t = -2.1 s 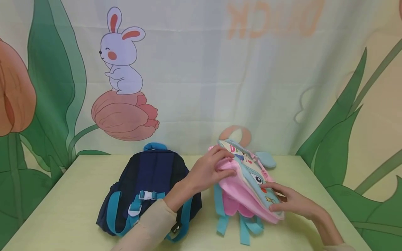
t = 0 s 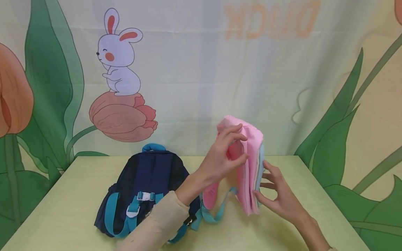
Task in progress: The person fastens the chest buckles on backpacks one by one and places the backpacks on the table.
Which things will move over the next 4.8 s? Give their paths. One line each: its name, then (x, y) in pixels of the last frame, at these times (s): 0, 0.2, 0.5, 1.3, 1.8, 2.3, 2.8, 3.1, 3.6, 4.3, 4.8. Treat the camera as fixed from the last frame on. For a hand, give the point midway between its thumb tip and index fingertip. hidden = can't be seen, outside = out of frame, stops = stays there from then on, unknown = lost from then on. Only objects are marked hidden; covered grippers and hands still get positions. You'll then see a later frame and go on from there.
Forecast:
pink backpack with teal straps: (243, 166) (245, 165) (247, 166) (256, 167) (264, 169) (270, 170) (273, 171) (275, 173) (269, 179) (257, 187) (251, 190)
left hand: (244, 146) (246, 148) (249, 145) (263, 153) (270, 161) (255, 158) (236, 176) (236, 182) (232, 184) (230, 187) (229, 190)
right hand: (254, 174) (255, 173) (257, 173) (265, 171) (281, 161) (289, 158) (300, 157) (305, 156) (301, 159) (288, 173) (281, 179)

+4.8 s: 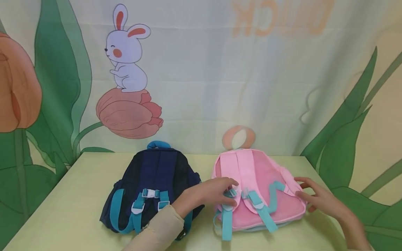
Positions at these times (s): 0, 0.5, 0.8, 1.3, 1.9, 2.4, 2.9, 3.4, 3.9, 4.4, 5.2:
pink backpack with teal straps: (256, 190) (253, 191) stops
right hand: (287, 180) (282, 184) (281, 182) (274, 177) (253, 179) (242, 185) (237, 190) (236, 189) (236, 185) (241, 185) (245, 182)

